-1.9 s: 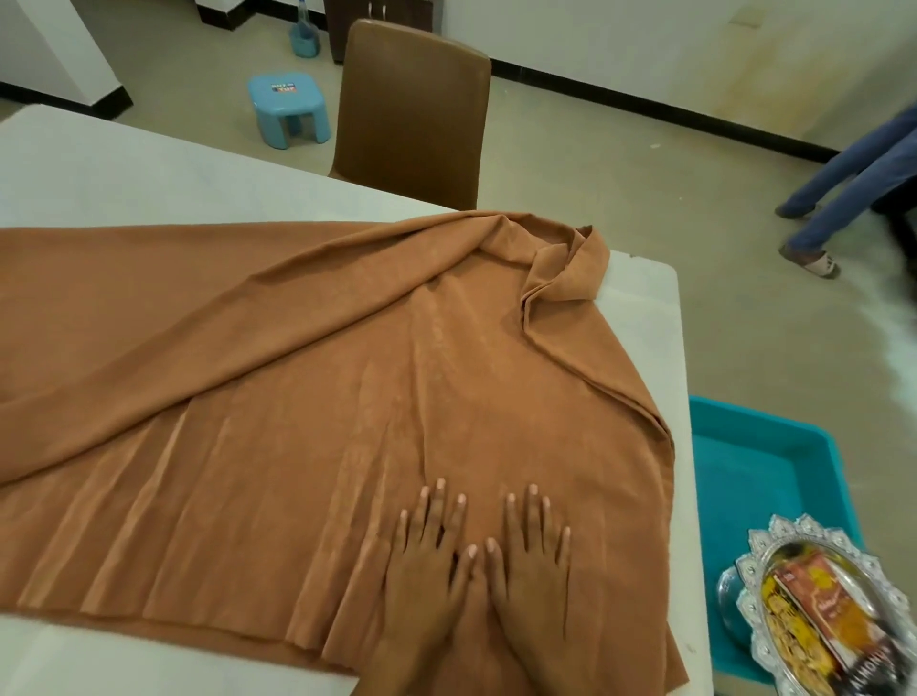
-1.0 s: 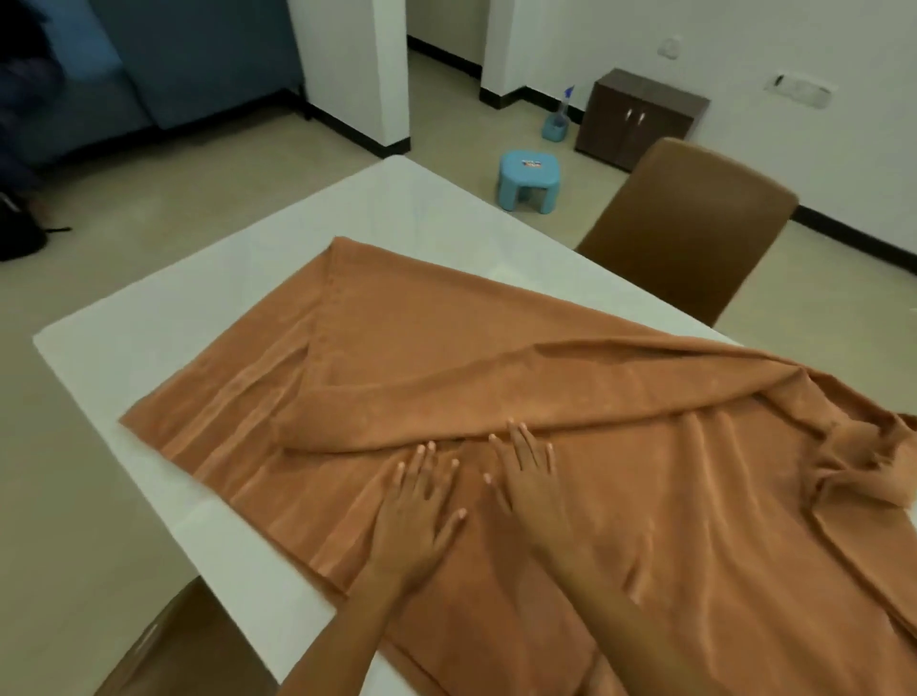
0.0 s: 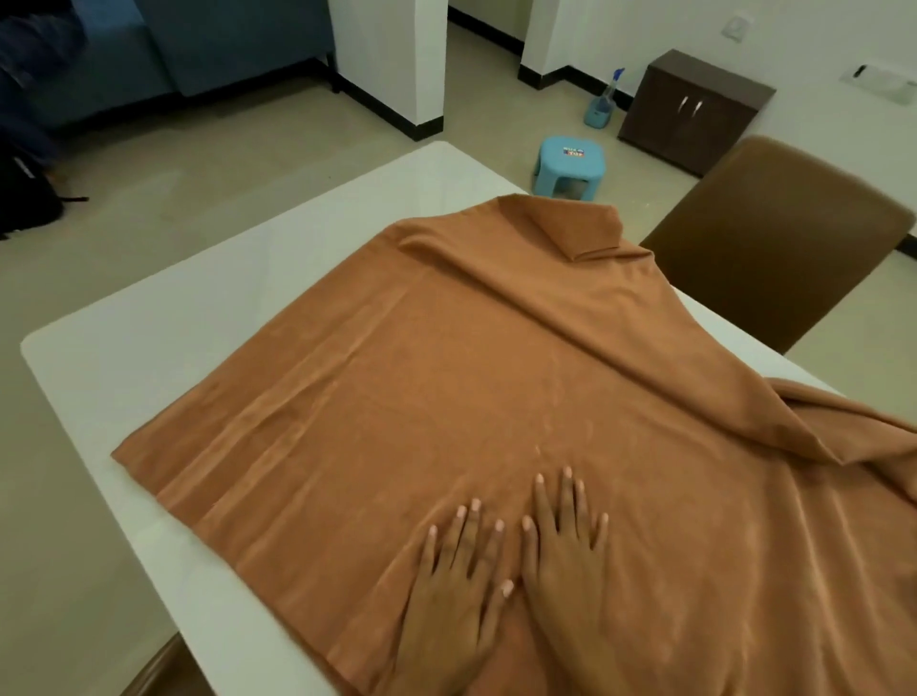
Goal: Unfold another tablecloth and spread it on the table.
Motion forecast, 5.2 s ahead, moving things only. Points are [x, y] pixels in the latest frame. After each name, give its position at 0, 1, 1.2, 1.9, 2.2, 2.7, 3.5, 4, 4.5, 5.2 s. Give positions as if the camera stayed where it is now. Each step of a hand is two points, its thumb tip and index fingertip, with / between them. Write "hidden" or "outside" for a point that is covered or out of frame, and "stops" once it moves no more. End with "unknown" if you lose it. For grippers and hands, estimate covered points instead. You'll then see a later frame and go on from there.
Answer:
orange-brown tablecloth: [573, 431] [593, 539] [589, 532] [608, 559] [632, 586] [612, 560] [611, 532] [601, 489] [683, 521] [674, 628]
left hand: [504, 586]/[496, 526] outside/[599, 687] outside/[597, 680] outside outside outside/[526, 681] [535, 639]/[496, 570] [552, 581]/[508, 509] [609, 609]/[611, 550] [531, 646]/[533, 565]
right hand: [528, 525]/[539, 483] outside outside outside outside outside [682, 604]/[700, 548] [632, 447]/[626, 409] [839, 687]/[849, 624] outside

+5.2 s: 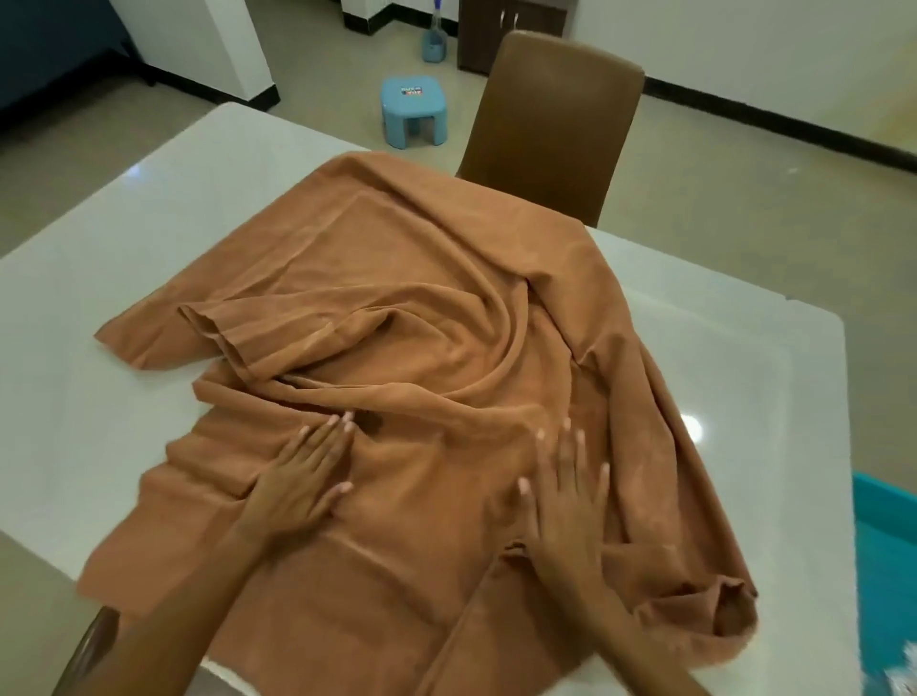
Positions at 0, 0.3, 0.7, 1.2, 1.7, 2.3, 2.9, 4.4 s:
orange-brown tablecloth: [444, 416] [445, 410] [470, 415] [436, 344] [396, 308] [391, 407] [394, 505] hidden
left hand: [349, 468]/[345, 416] [420, 466]/[383, 433] [400, 443]/[387, 406] [334, 411]/[289, 394] [271, 364]/[240, 343] [273, 455]/[246, 426] [276, 541]/[241, 508] unknown
right hand: [528, 476]/[545, 430] [584, 415]/[595, 383] [601, 516]/[631, 491] [395, 298]/[396, 276] [450, 235]/[471, 219] [482, 508]/[505, 469] [533, 616]/[563, 567] outside

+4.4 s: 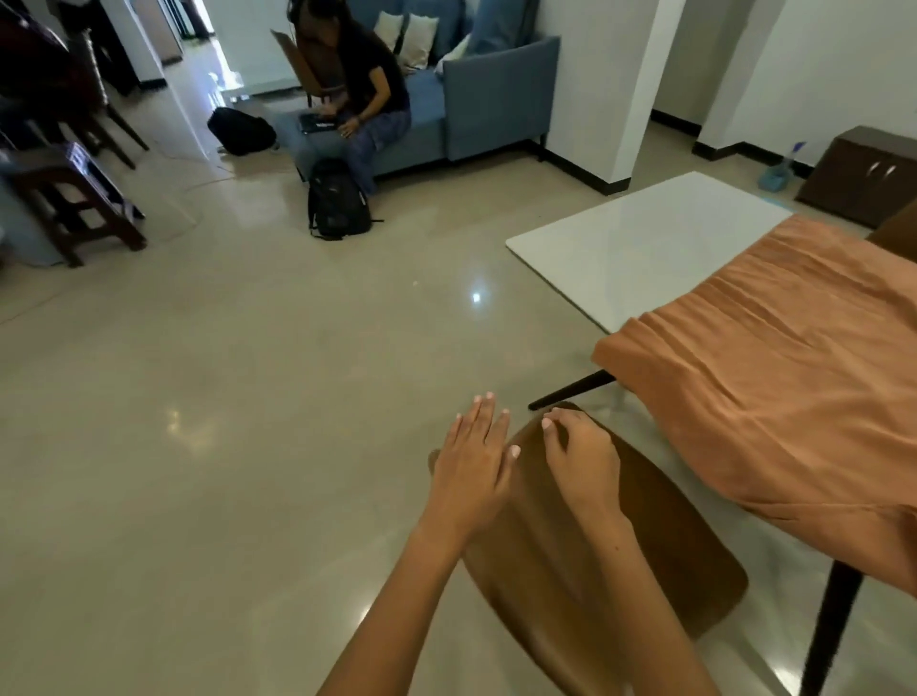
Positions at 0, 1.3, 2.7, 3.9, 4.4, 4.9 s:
orange-brown tablecloth: [817, 380] [747, 254] [736, 223] [759, 263] [758, 259] [758, 253]
left hand: [520, 442]/[506, 397] [562, 244]/[573, 269] [615, 245]/[630, 252] [637, 269]/[652, 267] [652, 286]/[670, 284] [715, 233]/[728, 246]
right hand: [551, 423]/[548, 417] [617, 282]/[613, 289] [646, 255]/[659, 278] [723, 305]/[728, 299] unknown

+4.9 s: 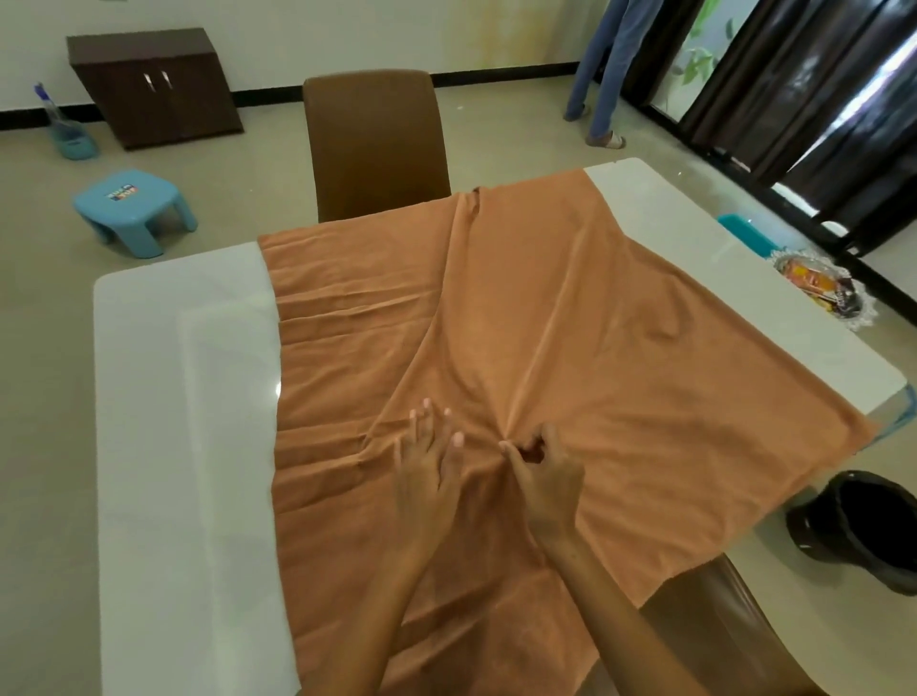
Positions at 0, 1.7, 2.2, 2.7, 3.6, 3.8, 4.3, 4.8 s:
orange-brown tablecloth: [509, 395] [432, 432] [446, 418] [459, 405] [427, 415] [421, 415] [476, 374] [452, 382]
left hand: [461, 438]/[447, 407] [274, 532]/[250, 499] unknown
right hand: [507, 447]/[531, 452] [417, 472]/[443, 444] unknown

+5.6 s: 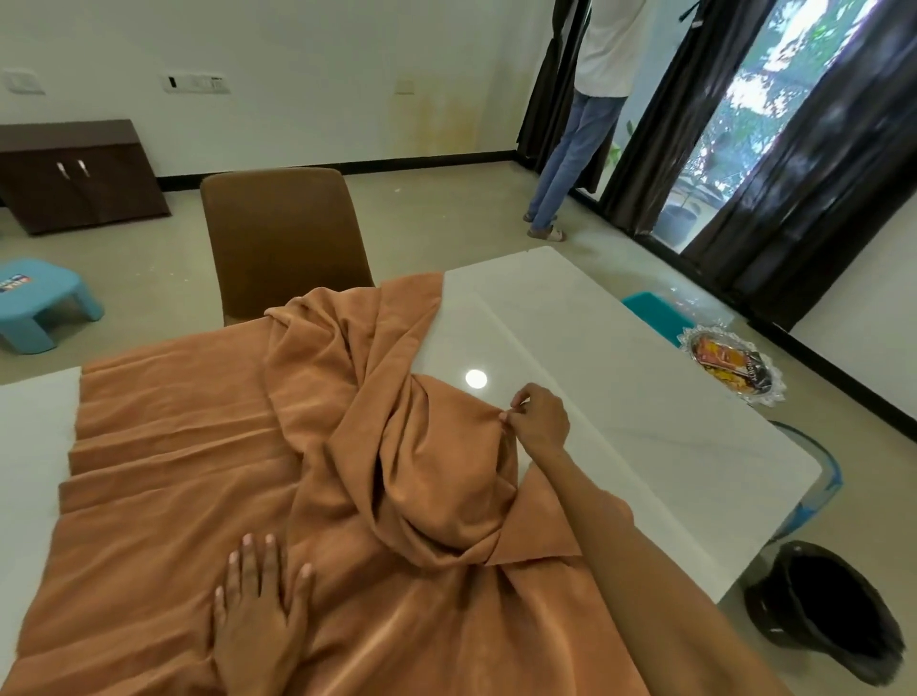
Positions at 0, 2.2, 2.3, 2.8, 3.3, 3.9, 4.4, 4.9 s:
orange-brown tablecloth: [337, 509] [293, 546] [295, 555] [287, 587] [269, 607] [259, 615] [259, 608] [293, 592]
left hand: [309, 562]/[276, 551] [373, 644]/[379, 611] [367, 644]/[376, 607] [386, 663]/[350, 599] [393, 658]/[398, 608] [278, 682]/[282, 628] outside/[206, 655] outside
right hand: [504, 419]/[513, 409] [452, 598]/[458, 562] [465, 598]/[471, 561] [492, 600]/[505, 575] [460, 640]/[494, 585] [444, 607]/[465, 522] [490, 646]/[476, 634] [514, 597]/[527, 520]

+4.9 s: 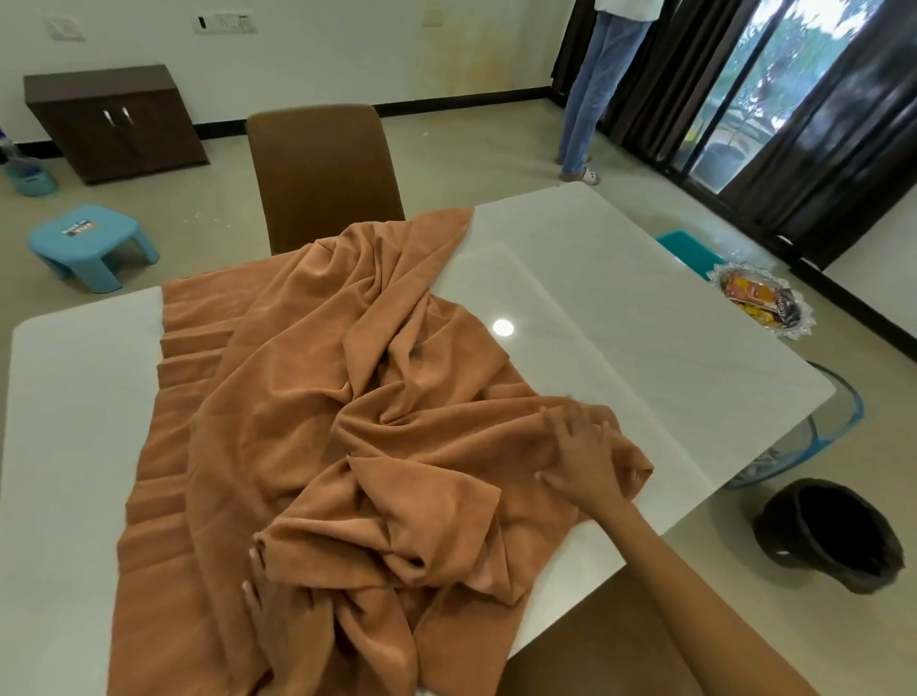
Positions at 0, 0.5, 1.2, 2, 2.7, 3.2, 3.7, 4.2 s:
orange-brown tablecloth: [358, 452] [361, 451] [376, 471] [269, 540] [268, 479] [268, 454] [220, 405] [185, 397]
left hand: [314, 568]/[275, 534] [250, 600]/[230, 576] [201, 694]/[188, 646] [91, 690]/[122, 630] [63, 677]/[98, 634] [130, 393]/[161, 383] [62, 396]/[109, 384] [69, 353]/[104, 328]
right hand: [537, 467]/[550, 409] [558, 440]/[559, 433] [450, 541]/[445, 490] [138, 629]/[186, 578] [170, 599]/[221, 563] [68, 602]/[113, 558] [82, 435]/[133, 414] [52, 426]/[110, 410]

